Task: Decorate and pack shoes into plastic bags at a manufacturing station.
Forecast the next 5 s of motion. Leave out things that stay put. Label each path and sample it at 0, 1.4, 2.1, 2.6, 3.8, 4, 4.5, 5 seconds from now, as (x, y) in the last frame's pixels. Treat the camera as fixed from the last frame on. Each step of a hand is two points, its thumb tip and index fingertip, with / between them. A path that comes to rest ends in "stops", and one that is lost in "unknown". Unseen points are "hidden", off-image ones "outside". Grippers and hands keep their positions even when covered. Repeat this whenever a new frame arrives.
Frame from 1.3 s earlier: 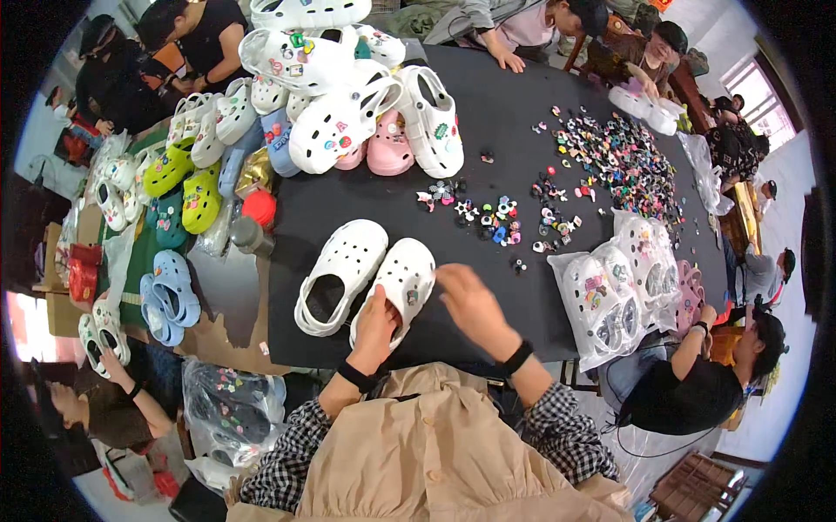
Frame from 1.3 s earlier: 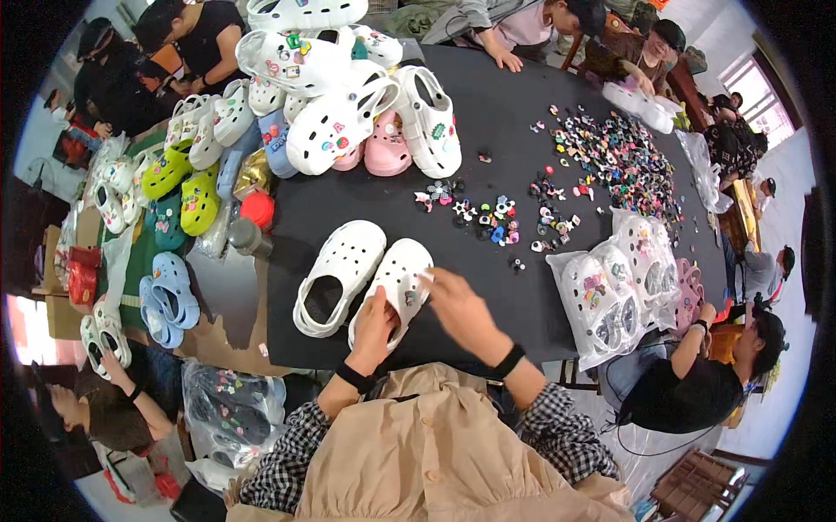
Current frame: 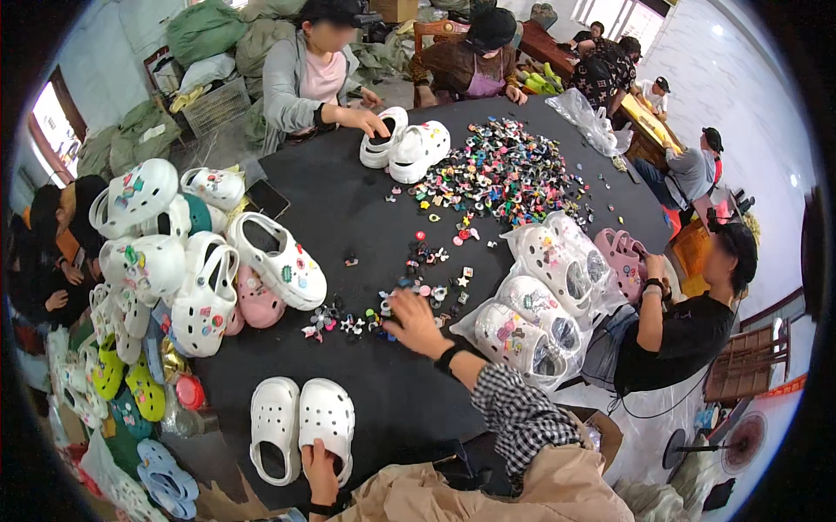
bunch of colorful charms: (398, 300) (414, 292) (414, 292) (402, 299) (384, 313) (383, 310) (376, 313) (383, 326)
left hand: (313, 443)/(315, 436) (326, 464)/(322, 453) (314, 459)/(307, 447) (324, 447)/(322, 437) (335, 434)/(340, 428) (336, 432)/(341, 428) (324, 438)/(326, 426) (344, 451)/(328, 422)
right hand: (389, 320)/(393, 297) (452, 234)/(450, 230) (441, 209)/(446, 202) (394, 300)/(396, 281) (351, 339)/(339, 325) (320, 347)/(305, 330) (392, 341)/(383, 310) (395, 324)/(385, 315)

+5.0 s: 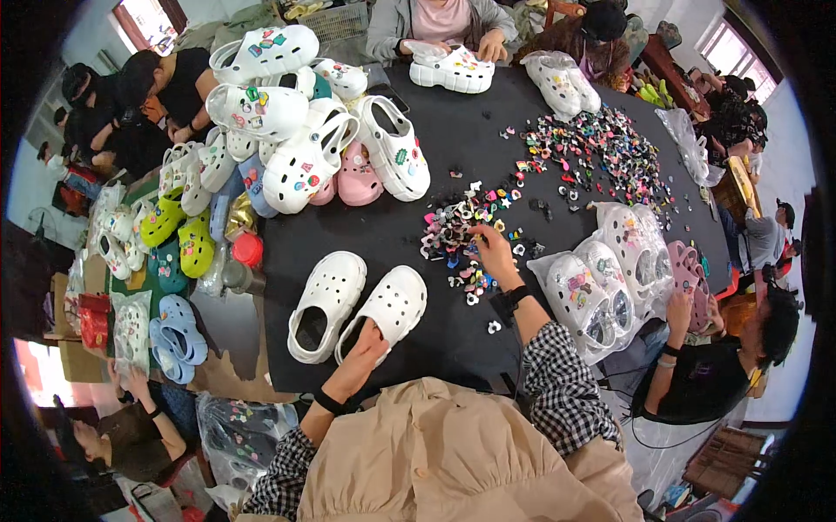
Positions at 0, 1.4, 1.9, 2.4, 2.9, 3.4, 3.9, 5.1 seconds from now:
black mustache charm: (470, 234) (398, 303) (391, 302) (385, 304) (383, 305) (378, 300) (386, 301) (386, 301)
left hand: (386, 344)/(380, 313) (378, 310)/(380, 313) (375, 313)/(378, 317) (370, 316)/(376, 312) (369, 318)/(374, 317) (360, 314)/(368, 305) (338, 336)/(350, 320) (327, 321)/(330, 315)
right hand: (475, 243)/(469, 231) (405, 297)/(403, 297) (397, 304)/(396, 298) (393, 304)/(393, 259) (388, 309)/(393, 267) (415, 299)/(423, 270) (487, 296)/(481, 290) (499, 279)/(493, 284)

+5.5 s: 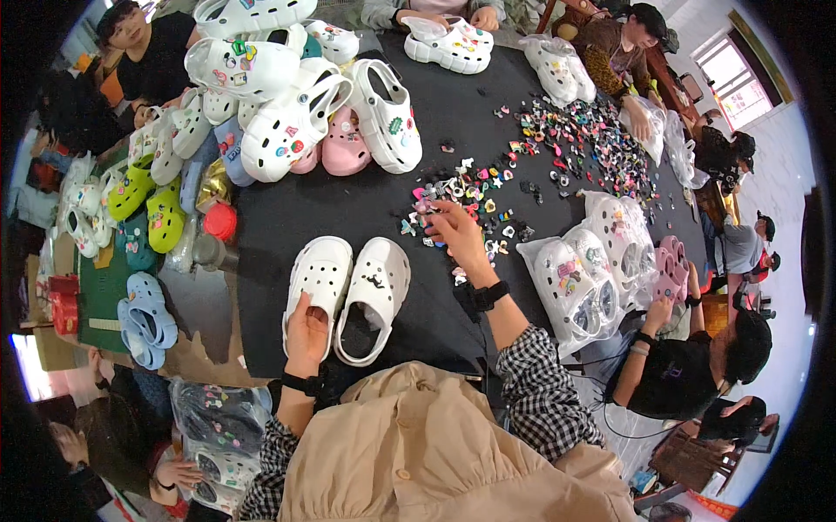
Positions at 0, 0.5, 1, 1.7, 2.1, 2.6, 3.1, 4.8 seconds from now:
white clog: (372, 296) (372, 296) (372, 296) (372, 296) (372, 296) (372, 296) (372, 296) (244, 314)
white clog: (317, 290) (316, 288) (317, 289) (314, 292) (313, 295) (311, 297) (309, 298) (207, 336)
small black and white charm: (479, 307) (480, 307) (469, 284) (324, 278) (323, 284) (328, 286) hidden hidden
left hand: (302, 296)/(308, 288) (302, 295)/(308, 288) (303, 295)/(309, 287) (326, 301)/(325, 294) (331, 302)/(330, 291) (330, 303)/(331, 291) (330, 303)/(329, 292) (303, 453)/(291, 436)
right hand: (438, 215)/(433, 210) (489, 314)/(486, 302) (474, 284)/(469, 280) (335, 277)/(329, 271) (333, 280)/(334, 275) (343, 281)/(322, 244) (342, 289)/(319, 241) (316, 476)/(304, 424)

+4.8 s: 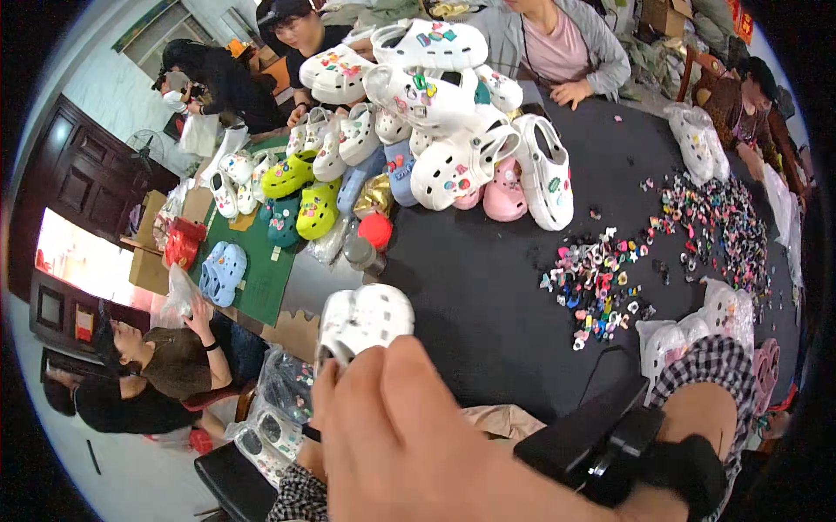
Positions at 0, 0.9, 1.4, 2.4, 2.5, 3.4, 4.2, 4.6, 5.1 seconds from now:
white clog: (383, 320) (301, 290) stops
white clog: (340, 326) (280, 314) stops
clear plastic bag: (669, 346) (669, 346) (674, 376) (663, 378) (658, 369) (479, 314) (475, 313) (477, 323) (489, 333)
white clog with red and grey charms: (694, 371) (694, 371) (692, 370) (681, 370) (678, 359) (475, 289) (476, 286) (482, 296) (501, 308)
white clog with pink and yellow charms: (664, 350) (664, 350) (665, 376) (652, 380) (649, 371) (472, 342) (467, 342) (464, 357) (475, 369)
left hand: (378, 452)/(376, 434) (292, 321)/(291, 315) (289, 314)/(289, 308) (367, 325)/(374, 317) (374, 325)/(381, 318) (406, 325)/(412, 322) (415, 302)/(425, 301) (409, 311)/(412, 310) (412, 309)/(422, 310)
right hand: (420, 467)/(435, 425) (584, 403)/(590, 386) (683, 416)/(698, 407) (682, 390)/(687, 396) (685, 386)/(690, 393) (578, 322)/(569, 316) (538, 318)/(533, 305) (545, 344)/(544, 327) (563, 365)/(557, 348)

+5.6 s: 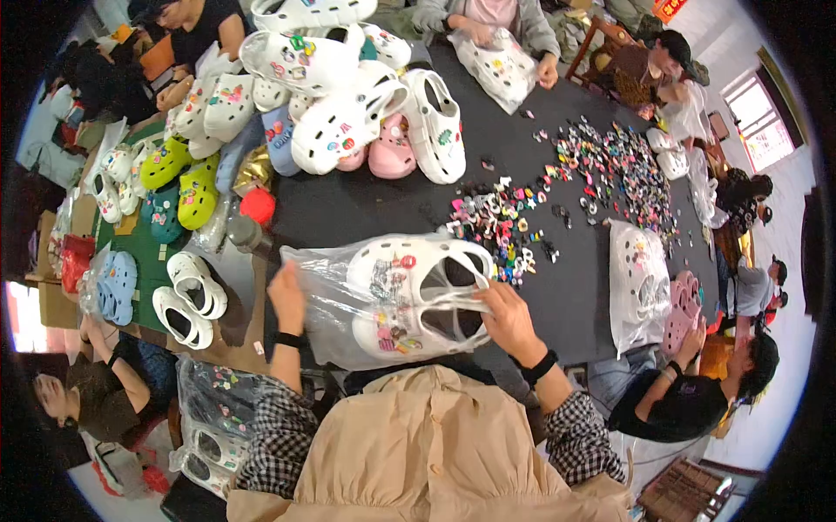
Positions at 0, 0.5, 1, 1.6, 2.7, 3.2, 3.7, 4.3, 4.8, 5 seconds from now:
clear plastic bag: (372, 303) (392, 270) (346, 287) (374, 310) (228, 301) (307, 282) (397, 244) (400, 268) stops
white clog with red and grey charms: (418, 269) (446, 243) (438, 273) (465, 270) (399, 269) stops
white clog with pink and yellow charms: (418, 328) (431, 300) (441, 332) (471, 319) (395, 336) stops
left hand: (295, 264)/(298, 276) (312, 292)/(332, 305) (280, 302)/(281, 301) (299, 266)/(300, 265) (129, 381)/(84, 324) (169, 213)/(143, 129) (304, 259)/(288, 217) (300, 288)/(303, 262) (326, 266)/(324, 262) (349, 305)/(348, 274)
right hand: (489, 311)/(481, 296) (501, 305)/(497, 290) (509, 306)/(500, 293) (530, 302)/(530, 295) (446, 331)/(452, 282) (401, 277)/(384, 254) (488, 246)/(478, 223) (505, 263)/(508, 248) (488, 240)/(497, 232) (475, 259)/(477, 247)

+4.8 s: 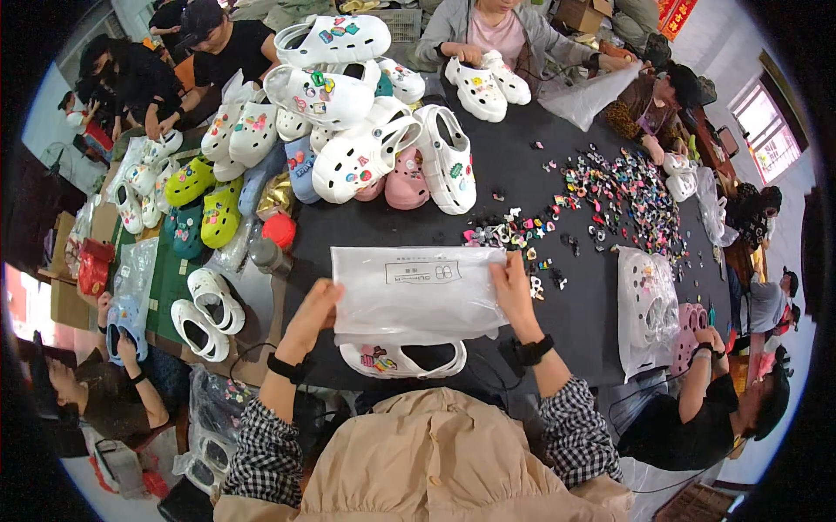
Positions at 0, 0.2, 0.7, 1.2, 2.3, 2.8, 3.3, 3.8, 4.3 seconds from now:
clear plastic bag: (418, 294) (414, 298) (410, 328) (409, 345) (398, 310) (447, 290) (430, 308) (437, 297) (423, 300)
white clog with red and grey charms: (408, 294) (408, 294) (408, 294) (408, 294) (408, 294) (408, 294) (398, 294) (395, 295) (387, 300)
left hand: (338, 290)/(338, 286) (360, 327)/(360, 298) (328, 318)/(337, 312) (376, 350)/(385, 301) (381, 330)/(372, 303) (399, 318)/(408, 305) (406, 329)/(411, 303) (404, 334)/(397, 303) (249, 469)/(240, 460)
right hand: (494, 267)/(503, 259) (481, 286)/(484, 274) (487, 319)/(474, 314) (485, 332)/(463, 338) (420, 339)/(418, 305) (471, 294)/(461, 273) (445, 320)/(443, 317) (455, 303)/(432, 293) (431, 299)/(416, 292)

